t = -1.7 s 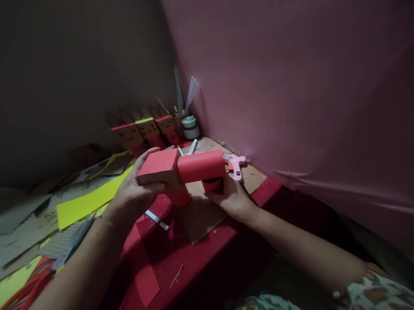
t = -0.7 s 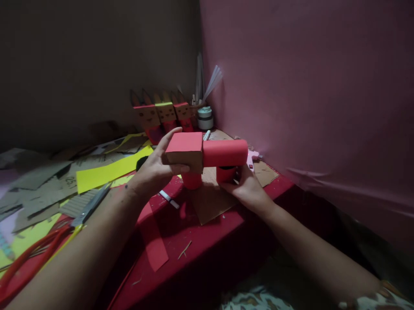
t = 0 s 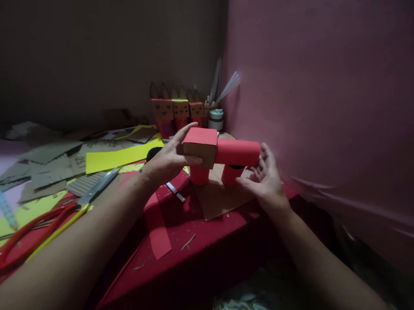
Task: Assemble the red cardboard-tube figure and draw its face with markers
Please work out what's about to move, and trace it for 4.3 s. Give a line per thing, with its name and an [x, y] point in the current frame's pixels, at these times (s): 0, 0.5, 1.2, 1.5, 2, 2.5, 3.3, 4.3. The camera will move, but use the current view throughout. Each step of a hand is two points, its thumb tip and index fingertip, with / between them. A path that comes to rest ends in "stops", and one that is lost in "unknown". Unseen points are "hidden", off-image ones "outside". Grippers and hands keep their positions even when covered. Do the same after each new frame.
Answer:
red cardboard-tube figure: [221, 155] [220, 155] [218, 153] [217, 152] [217, 152] [216, 153] [218, 152] [213, 148]
right hand: [235, 176]/[260, 142] [229, 176]/[237, 157] [231, 173]/[240, 150] [234, 168]/[241, 147] [233, 169]/[243, 144] [232, 167]/[242, 144] [250, 154]/[246, 150] [237, 165]/[239, 164]

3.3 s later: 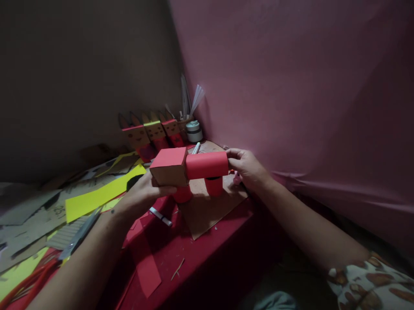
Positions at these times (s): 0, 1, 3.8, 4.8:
right hand: [223, 163]/[218, 160] [209, 179]/[213, 177] [207, 178]/[202, 184] [212, 197]/[206, 174]

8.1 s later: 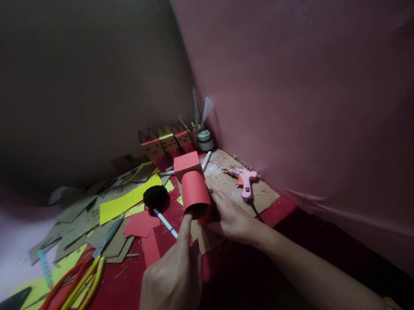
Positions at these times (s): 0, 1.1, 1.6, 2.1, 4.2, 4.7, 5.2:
left hand: [186, 244]/[189, 218] [214, 252]/[222, 239] [219, 246]/[227, 247] [223, 257]/[229, 248] unknown

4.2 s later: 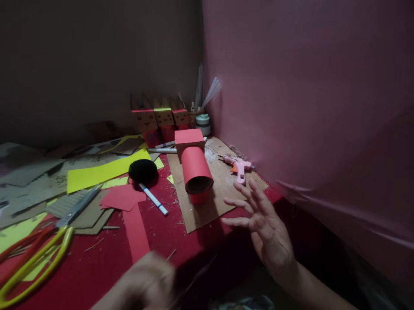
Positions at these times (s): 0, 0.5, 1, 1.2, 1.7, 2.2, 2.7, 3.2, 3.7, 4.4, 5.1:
red cardboard-tube figure: [194, 164] [194, 164] [194, 164] [194, 164] [194, 164] [194, 164] [194, 164] [195, 164] [199, 153] [187, 151] [174, 144]
right hand: [256, 211]/[253, 180] [258, 199]/[248, 187] [186, 272]/[166, 260] [174, 263]/[169, 265] outside [205, 135]/[207, 128] [196, 154]/[188, 126] [193, 144]/[194, 128] [204, 126]/[204, 126] [196, 137]/[192, 145] [187, 163]/[183, 142]

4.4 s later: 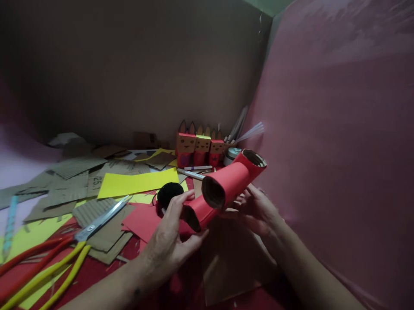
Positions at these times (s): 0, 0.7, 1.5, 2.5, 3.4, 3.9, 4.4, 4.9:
red cardboard-tube figure: [225, 189] [218, 182] [216, 186] [224, 182] [238, 175] [235, 177] [238, 175] [236, 179]
scissors with red and yellow handles: [70, 244] [70, 244] [70, 244] [70, 244] [70, 244] [88, 242] [108, 240] [153, 227]
left hand: [202, 224]/[195, 194] [202, 209]/[196, 197] [197, 205]/[193, 186] [199, 214]/[198, 205] [90, 197]/[95, 201] unknown
right hand: [237, 178]/[232, 185] [230, 209]/[224, 180] [230, 213]/[223, 177] [242, 194]/[228, 193] [246, 196]/[235, 182] [238, 209]/[228, 182] [242, 208]/[232, 177] [239, 214]/[232, 191]

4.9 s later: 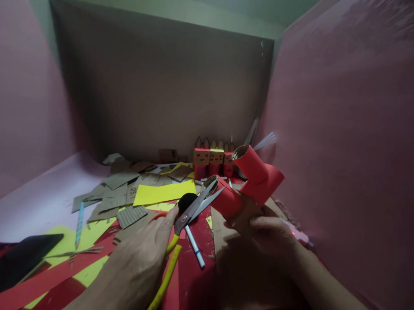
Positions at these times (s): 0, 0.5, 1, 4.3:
red cardboard-tube figure: [248, 189] [247, 190] [252, 187] [240, 193]
right hand: [250, 223]/[243, 201] [248, 223]/[239, 194] [244, 221]/[252, 213] [263, 198]/[237, 206]

